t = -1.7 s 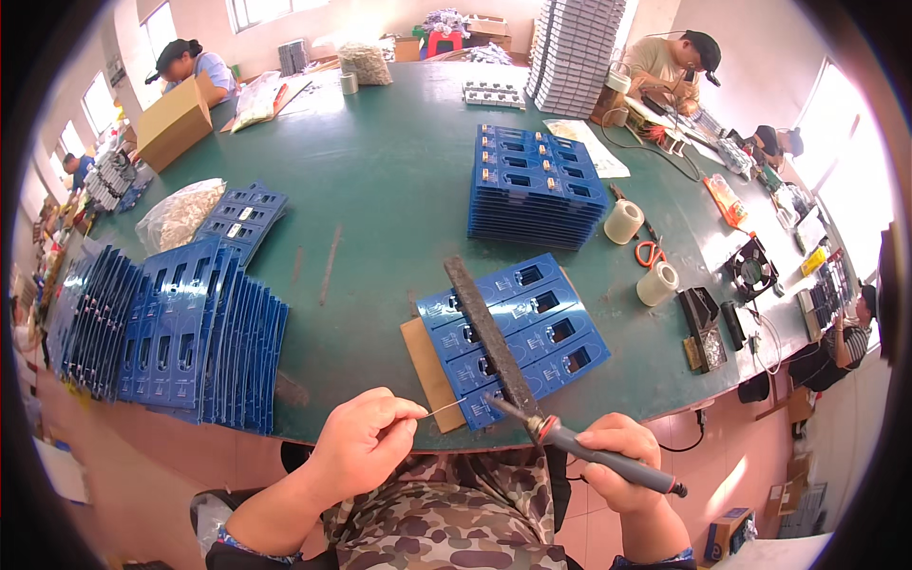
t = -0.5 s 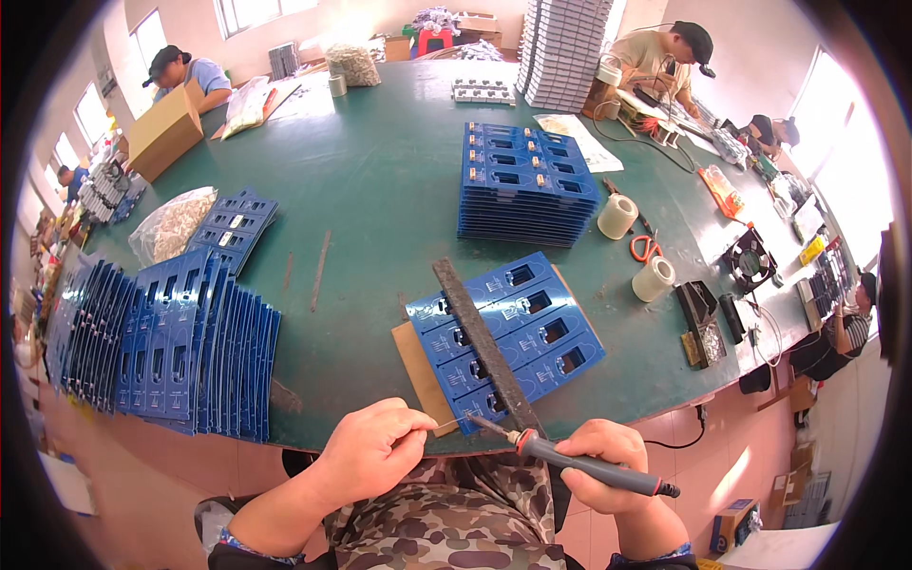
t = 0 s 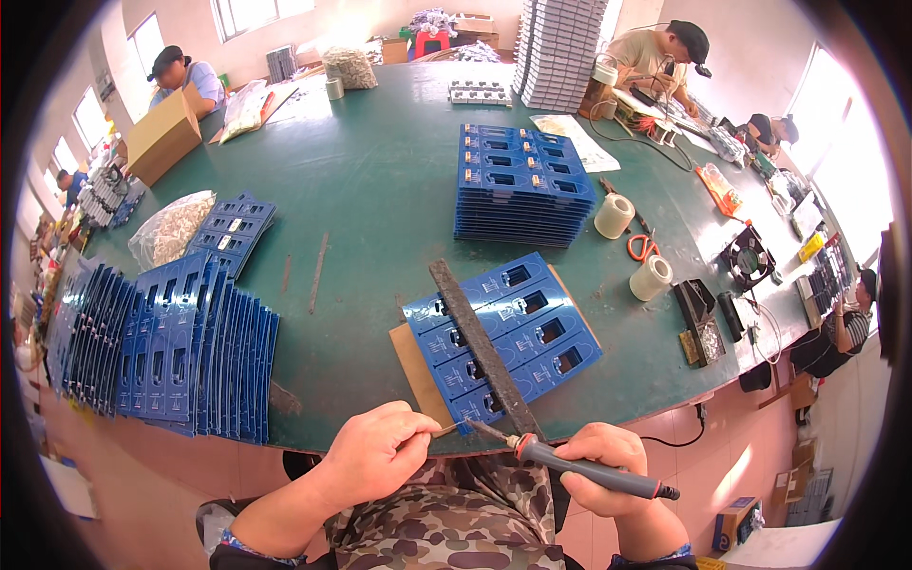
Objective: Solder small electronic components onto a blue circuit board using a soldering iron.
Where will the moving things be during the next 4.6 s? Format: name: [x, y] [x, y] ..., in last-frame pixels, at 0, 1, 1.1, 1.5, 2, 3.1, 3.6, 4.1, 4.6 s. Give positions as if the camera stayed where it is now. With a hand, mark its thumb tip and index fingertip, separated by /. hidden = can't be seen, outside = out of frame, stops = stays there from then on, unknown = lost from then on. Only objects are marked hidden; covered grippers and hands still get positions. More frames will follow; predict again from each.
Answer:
grey soldering iron: [573, 460] [601, 342] [605, 324] [583, 312] [578, 311] [581, 321] [578, 312] [579, 320] [584, 324]
thin solder wire: [450, 427] [460, 334] [461, 324] [464, 289] [464, 290] [471, 295] [467, 292] [471, 296] [477, 302]
left hand: [425, 438]/[435, 432] [477, 357]/[489, 346] [444, 312]/[453, 303] [436, 299]/[441, 292] [438, 301]/[442, 293] [448, 305]/[453, 299] [447, 300]/[450, 296] [452, 304]/[456, 298] [459, 308]/[462, 304]
right hand: [562, 480]/[562, 455] [582, 368]/[590, 330] [596, 346]/[595, 313] [575, 323]/[571, 302] [569, 323]/[565, 303] [573, 330]/[570, 315] [568, 323]/[564, 304] [570, 330]/[569, 316] [572, 336]/[570, 315]

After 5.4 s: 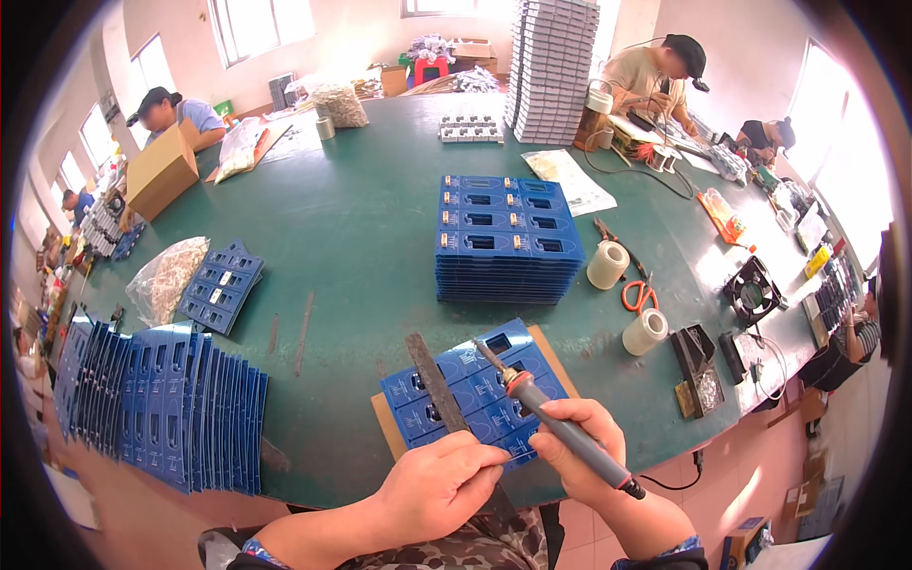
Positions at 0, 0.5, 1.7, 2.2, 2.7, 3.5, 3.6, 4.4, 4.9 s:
grey soldering iron: [556, 419] [580, 412] [575, 420] [576, 421] [577, 424] [557, 449] [554, 451] [599, 451] [589, 447]
thin solder wire: [454, 384] [453, 392] [463, 393] [466, 396] [468, 399] hidden hidden [472, 420] [475, 421]
left hand: [494, 473]/[505, 460] [424, 403]/[433, 395] [436, 404]/[445, 396] [441, 406]/[450, 398] [444, 408]/[454, 400] [505, 498]/[521, 482] [505, 501]/[519, 484] [437, 434]/[447, 424] [443, 434]/[452, 424]
right hand: [529, 442]/[541, 410] [580, 428]/[576, 405] [571, 432]/[570, 414] [572, 434]/[570, 416] [574, 437]/[571, 418] [529, 483]/[545, 443] [528, 485]/[544, 447] [596, 467]/[596, 435] [584, 459]/[586, 441]

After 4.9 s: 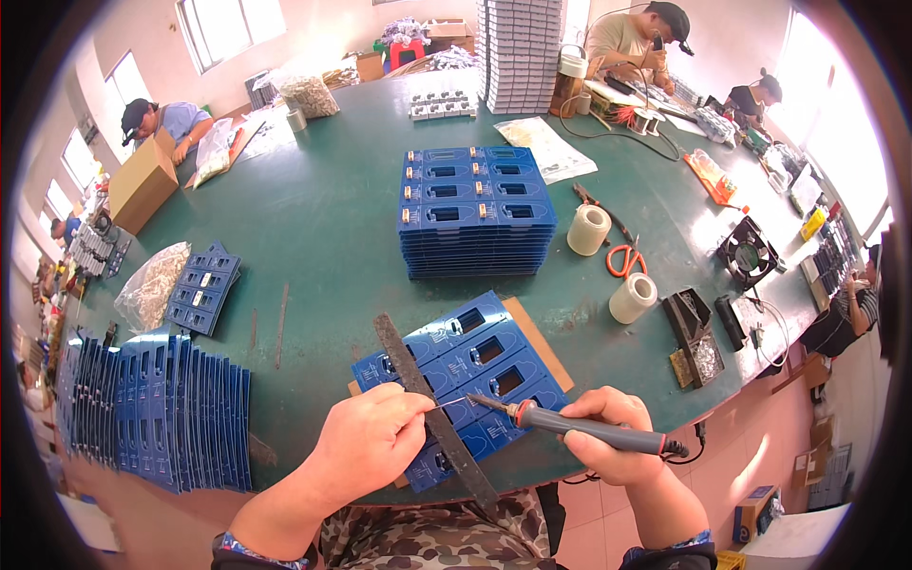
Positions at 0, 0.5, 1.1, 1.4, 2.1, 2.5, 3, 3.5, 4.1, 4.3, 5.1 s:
grey soldering iron: [576, 426] [576, 429] [577, 434] [594, 437] [570, 456] [603, 458] [594, 456] [600, 455] [595, 454] [598, 455] [604, 465]
thin solder wire: [450, 403] [456, 407] [460, 412] [461, 421] [466, 428] [470, 432] [469, 431] [474, 432] [471, 433] [475, 434] [484, 444]
left hand: [418, 419]/[427, 408] [430, 423]/[439, 412] [438, 426]/[447, 415] [436, 439]/[442, 427] [480, 511]/[498, 494] [432, 448]/[443, 439] [435, 446]/[446, 437] [440, 447]/[451, 437] [439, 448]/[450, 437] [443, 450]/[456, 438] [453, 461]/[461, 448]
right hand: [570, 439]/[572, 419] [572, 442]/[577, 423] [571, 446]/[575, 426] [582, 457]/[587, 431] [548, 487]/[563, 451] [599, 477]/[595, 443] [590, 470]/[587, 448] [595, 471]/[592, 448] [588, 468]/[585, 445] [588, 471]/[587, 447] [597, 480]/[596, 457]

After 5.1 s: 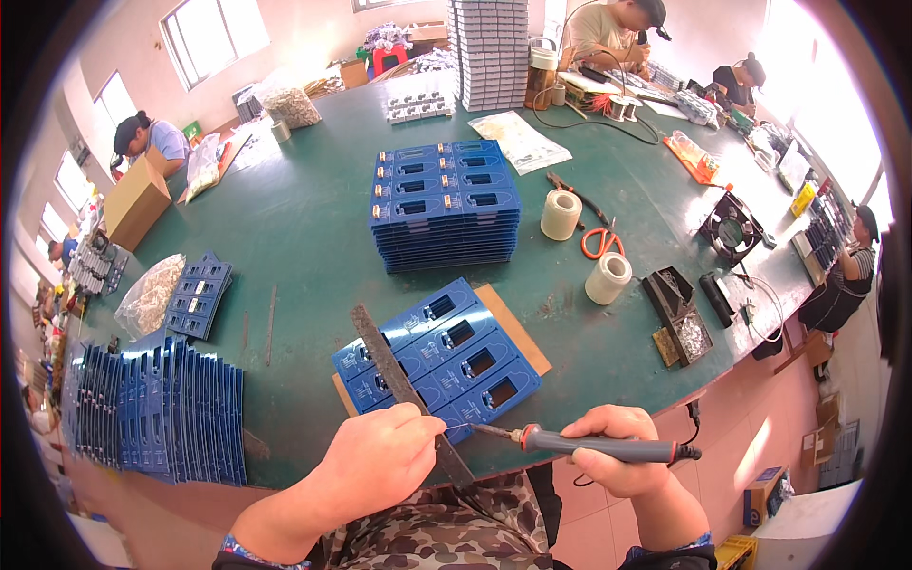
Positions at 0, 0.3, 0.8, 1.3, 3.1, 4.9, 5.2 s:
grey soldering iron: [581, 445] [629, 434] [535, 481] [454, 491] [430, 384] [592, 384] [635, 369]
thin solder wire: [459, 426] [437, 470] [505, 521] [371, 532] hidden hidden hidden
dark flat metal bar: [408, 396] [408, 396] [408, 396] [408, 396] [392, 360] [538, 342] [600, 350]
left hand: [429, 444]/[436, 431] [404, 486]/[417, 476] [483, 540]/[499, 525] [318, 557]/[322, 559] [354, 435]/[371, 412] [245, 523]/[254, 502] [336, 465]/[354, 453]
right hand: [574, 460]/[573, 437] [642, 480]/[637, 433] [508, 528]/[539, 497] [432, 521]/[439, 511] [422, 420]/[422, 390] [555, 400]/[564, 379] [619, 394]/[626, 378]

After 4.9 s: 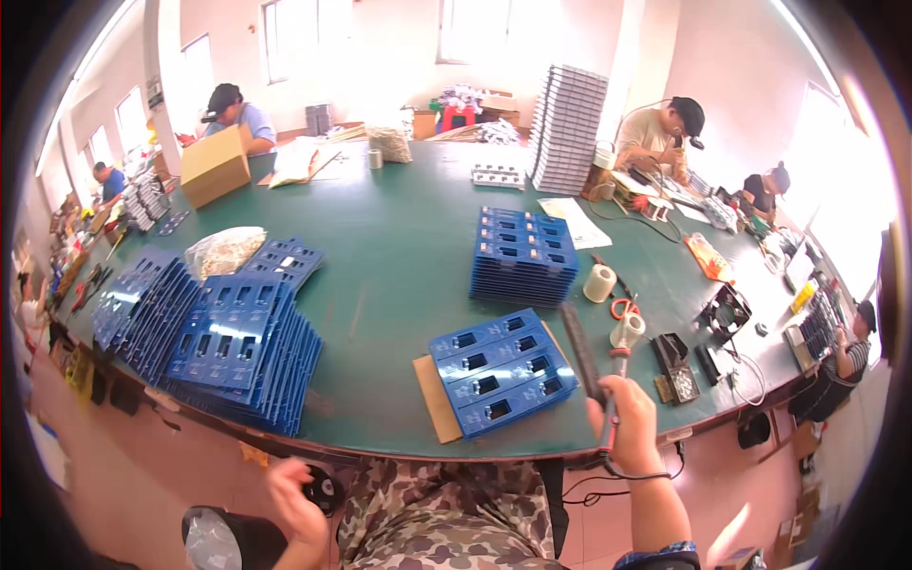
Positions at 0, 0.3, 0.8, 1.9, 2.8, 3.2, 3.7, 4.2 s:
grey soldering iron: [617, 392] [642, 402] [615, 390] [647, 381] [644, 409] [668, 413] [652, 406] [648, 400]
thin solder wire: hidden hidden [382, 422] hidden hidden hidden hidden [466, 475]
dark flat metal bar: [584, 359] [618, 386] [609, 385] [624, 383] [626, 391] [624, 397] [622, 395] [624, 389]
blue circuit board panel: [502, 369] [502, 369] [500, 374] [458, 384] [235, 329] stops
left hand: [275, 475]/[288, 460] [415, 426]/[426, 423] [424, 344]/[423, 336] [333, 382]/[331, 368] [174, 356]/[173, 356] [168, 373]/[163, 358] [314, 467]/[319, 451] [466, 434]/[444, 431]
right hand: [589, 403]/[599, 385] [628, 422]/[635, 408] [591, 398]/[605, 379] [613, 401]/[641, 368] [611, 421]/[634, 392] [642, 418]/[661, 397] [627, 424]/[647, 405] [628, 418]/[640, 403]

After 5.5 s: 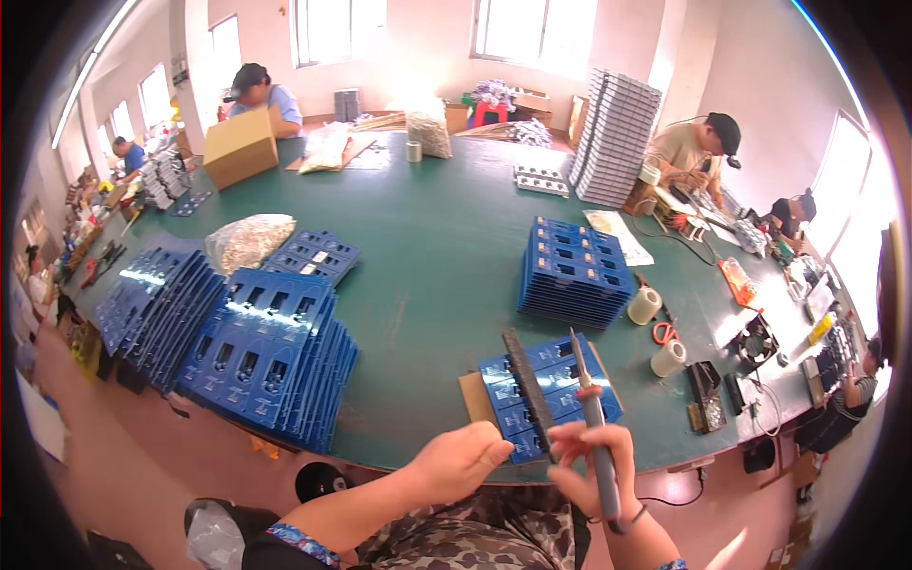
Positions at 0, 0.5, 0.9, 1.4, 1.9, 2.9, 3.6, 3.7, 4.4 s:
grey soldering iron: [596, 427] [592, 444] [613, 437] [660, 424] [663, 411] hidden [625, 511] [609, 507] [644, 440]
thin solder wire: hidden [535, 487] [551, 471] hidden hidden hidden [532, 531] [527, 534] [453, 393]
left hand: [510, 449]/[498, 452] [533, 499]/[510, 500] [535, 496]/[534, 489] [502, 471]/[505, 468] [436, 443]/[441, 437] [492, 489]/[494, 483] [498, 550]/[501, 541] [494, 550]/[496, 540] [437, 413]/[440, 413]
right hand: [544, 477]/[582, 436] [541, 488]/[585, 464] [563, 467]/[608, 447] [621, 441]/[658, 424] [626, 444]/[639, 417] [645, 442]/[647, 428] [580, 514]/[606, 500] [566, 523]/[604, 509] [631, 467]/[642, 430]

